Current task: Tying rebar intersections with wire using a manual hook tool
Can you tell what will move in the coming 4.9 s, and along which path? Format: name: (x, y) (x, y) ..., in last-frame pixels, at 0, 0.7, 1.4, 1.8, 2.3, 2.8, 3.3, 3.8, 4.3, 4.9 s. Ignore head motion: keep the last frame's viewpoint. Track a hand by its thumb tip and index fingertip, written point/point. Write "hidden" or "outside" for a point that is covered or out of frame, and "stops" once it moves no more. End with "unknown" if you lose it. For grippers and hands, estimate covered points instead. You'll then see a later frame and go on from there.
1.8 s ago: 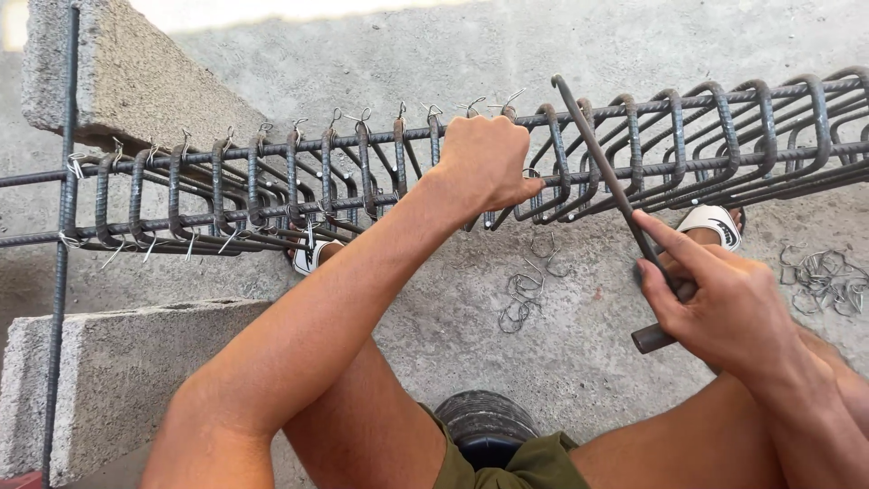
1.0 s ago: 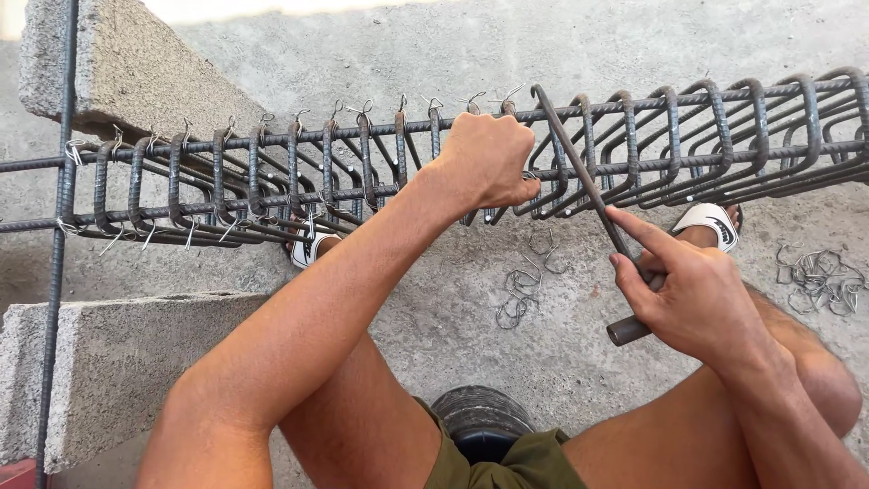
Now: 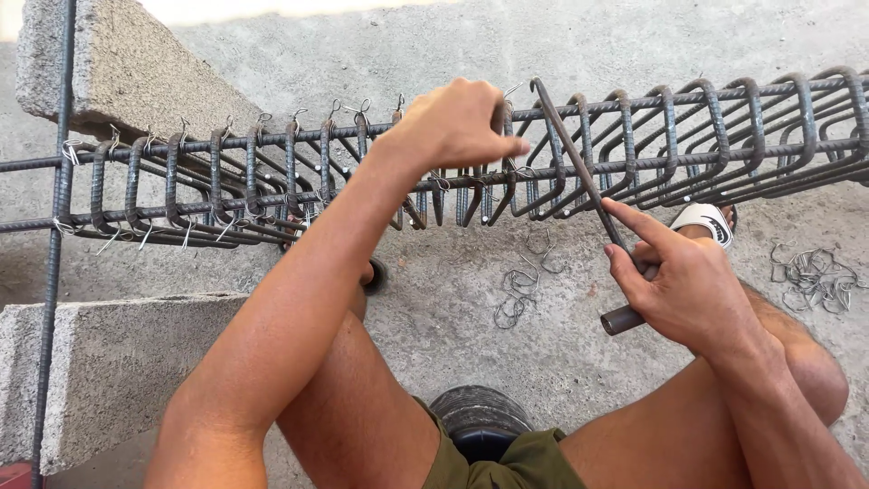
T-handled metal hook tool: (596, 201) (575, 195) (516, 202) (509, 201) (503, 200) (508, 205) (517, 197) (543, 184) (601, 148) (675, 159)
left hand: (518, 150)/(488, 144) (476, 109)/(458, 120) (472, 114)/(454, 124) (469, 117)/(451, 129) (470, 119)/(453, 133) (463, 118)/(449, 132) (465, 121)/(450, 135) (463, 124)/(450, 137) (520, 197)/(506, 209) (516, 339)/(516, 339)
right hand: (618, 258)/(610, 204) (575, 257)/(584, 200) (515, 260)/(529, 220) (509, 258)/(518, 219) (510, 258)/(519, 218) (511, 261)/(521, 222) (521, 258)/(533, 218) (536, 245)/(553, 202) (585, 209)/(606, 163) (668, 230)/(690, 171)

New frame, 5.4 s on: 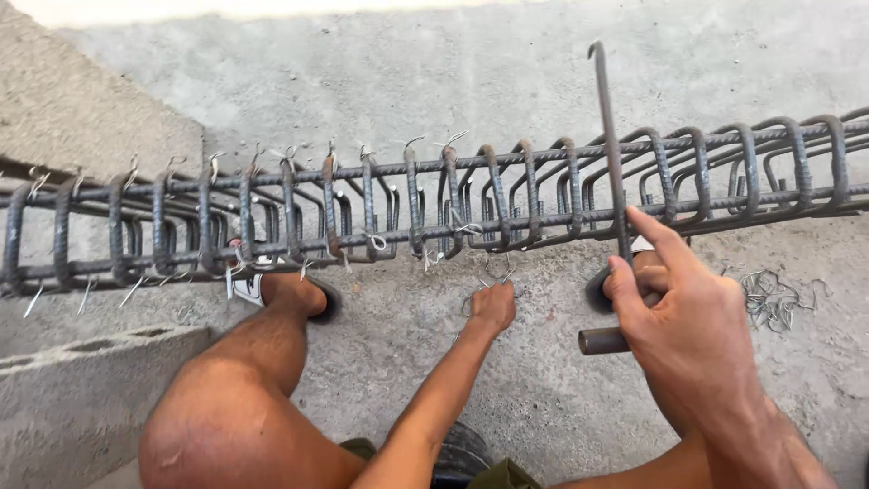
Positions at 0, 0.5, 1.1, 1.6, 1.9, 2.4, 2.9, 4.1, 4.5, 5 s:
T-handled metal hook tool: (618, 197) (598, 204) (582, 202) (582, 202) (542, 208) (543, 201) (543, 194) (526, 220) (524, 217) (515, 222)
left hand: (504, 298)/(504, 297) (510, 283)/(506, 287) (503, 281)/(498, 284) (523, 303)/(519, 300) (533, 315)/(530, 316) (455, 341)/(456, 344) (473, 304)/(479, 263) (473, 298)/(468, 257) (470, 297)/(466, 253) (466, 301)/(463, 259)
right hand: (616, 276)/(635, 210) (601, 276)/(617, 217) (588, 268)/(602, 207) (585, 262)/(596, 207) (545, 259)/(544, 209) (544, 259)/(548, 208) (542, 255)/(549, 206) (532, 269)/(532, 226) (525, 272)/(529, 232) (517, 281)/(520, 236)

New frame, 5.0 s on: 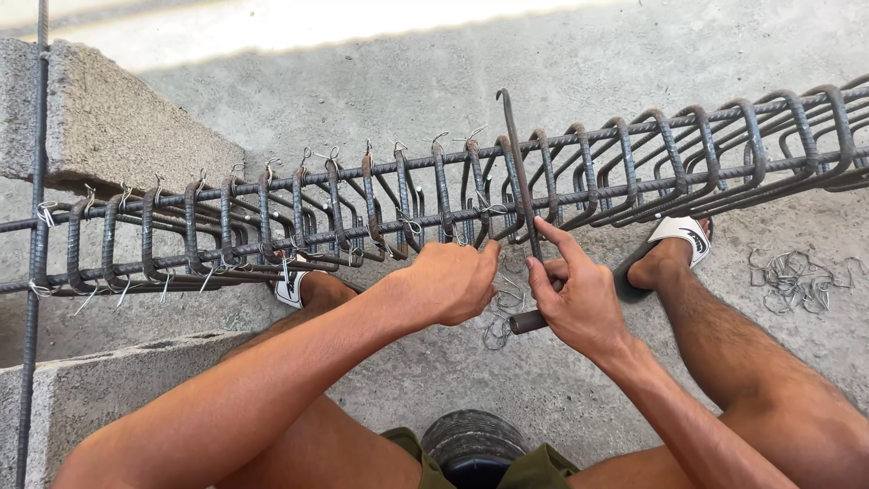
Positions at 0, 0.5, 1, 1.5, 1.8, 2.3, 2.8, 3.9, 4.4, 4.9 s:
T-handled metal hook tool: (527, 209) (516, 219) (539, 211) (545, 223) (546, 226) (527, 225) (533, 202) (627, 126) (601, 123) (633, 128)
left hand: (486, 291)/(480, 252) (487, 295)/(477, 263) (483, 299)/(473, 271) (482, 300)/(470, 269) (481, 299)/(472, 264) (478, 299)/(468, 266) (478, 304)/(464, 274) (475, 297)/(460, 266) (481, 310)/(456, 299) (470, 307)/(443, 309)
right hand: (533, 265)/(532, 222) (522, 274)/(517, 233) (545, 265)/(545, 222) (556, 277)/(555, 235) (558, 277)/(558, 238) (532, 274)/(535, 231) (535, 256)/(540, 213) (628, 172)/(636, 120) (608, 173)/(609, 125) (639, 169)/(645, 132)

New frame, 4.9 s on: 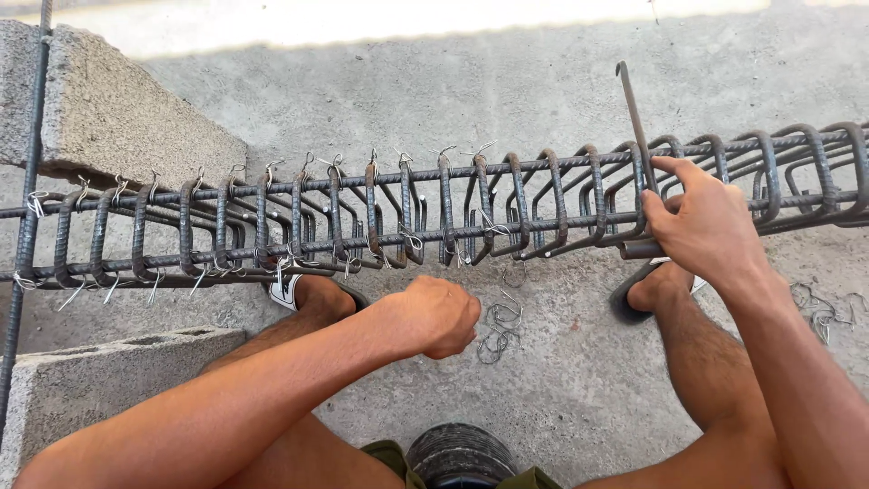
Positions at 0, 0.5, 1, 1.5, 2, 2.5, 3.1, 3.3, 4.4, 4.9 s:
short piece of tie wire: hidden hidden (546, 277) (515, 264) (545, 223) (544, 234) hidden hidden hidden hidden
left hand: (466, 328)/(439, 328) (487, 315)/(472, 323) (529, 271)/(557, 249) (509, 268)/(518, 252) (532, 217)/(539, 232) (539, 221)/(531, 260) (539, 249)/(530, 280) (539, 265)/(524, 299) (542, 269)/(521, 301) (533, 279)/(516, 313)
right hand: (649, 201)/(657, 162) (653, 209)/(653, 165) (605, 229)/(593, 205) (520, 285)/(529, 285) (562, 233)/(541, 247) (540, 241)/(541, 235) (533, 268)/(546, 280) (531, 289)/(545, 299) (537, 282)/(548, 299) (529, 291)/(556, 300)

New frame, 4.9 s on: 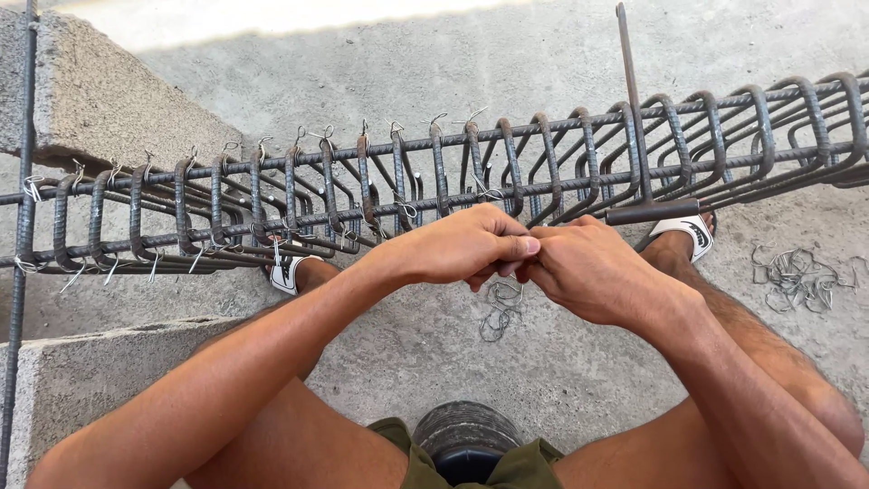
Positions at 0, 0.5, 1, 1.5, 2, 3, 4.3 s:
left hand: (529, 246)/(512, 280) (516, 276)/(492, 313) (509, 304)/(484, 323) (524, 264)/(486, 305) (507, 253)/(486, 297) (523, 276)/(505, 310) (517, 254)/(511, 264)
right hand: (526, 263)/(553, 271) (544, 288)/(555, 304) (546, 300)/(551, 308) (552, 284)/(550, 291) (528, 268)/(551, 315) (562, 280)/(567, 315) (524, 270)/(543, 293)

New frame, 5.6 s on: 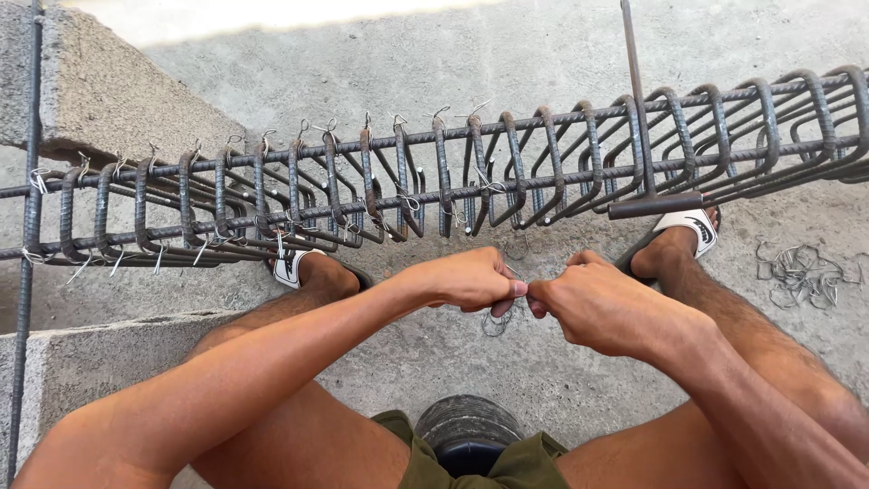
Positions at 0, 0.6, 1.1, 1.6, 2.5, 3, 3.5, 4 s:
short piece of tie wire: (525, 289) (539, 243) (551, 230) (549, 225) (547, 213) (562, 203) (544, 219) (540, 220)
left hand: (519, 293)/(496, 319) (534, 217)/(521, 236) (541, 246)/(527, 227) (539, 229)/(522, 214) (555, 226)/(532, 249) (549, 199)/(553, 239) (547, 217)/(541, 258) (540, 221)/(541, 255)
right hand: (562, 312)/(552, 319) (572, 272)/(560, 282) (585, 268)/(575, 294) (584, 263)/(564, 285) (550, 224)/(564, 226) (573, 217)/(574, 213) (555, 224)/(544, 211) (557, 220)/(540, 212)

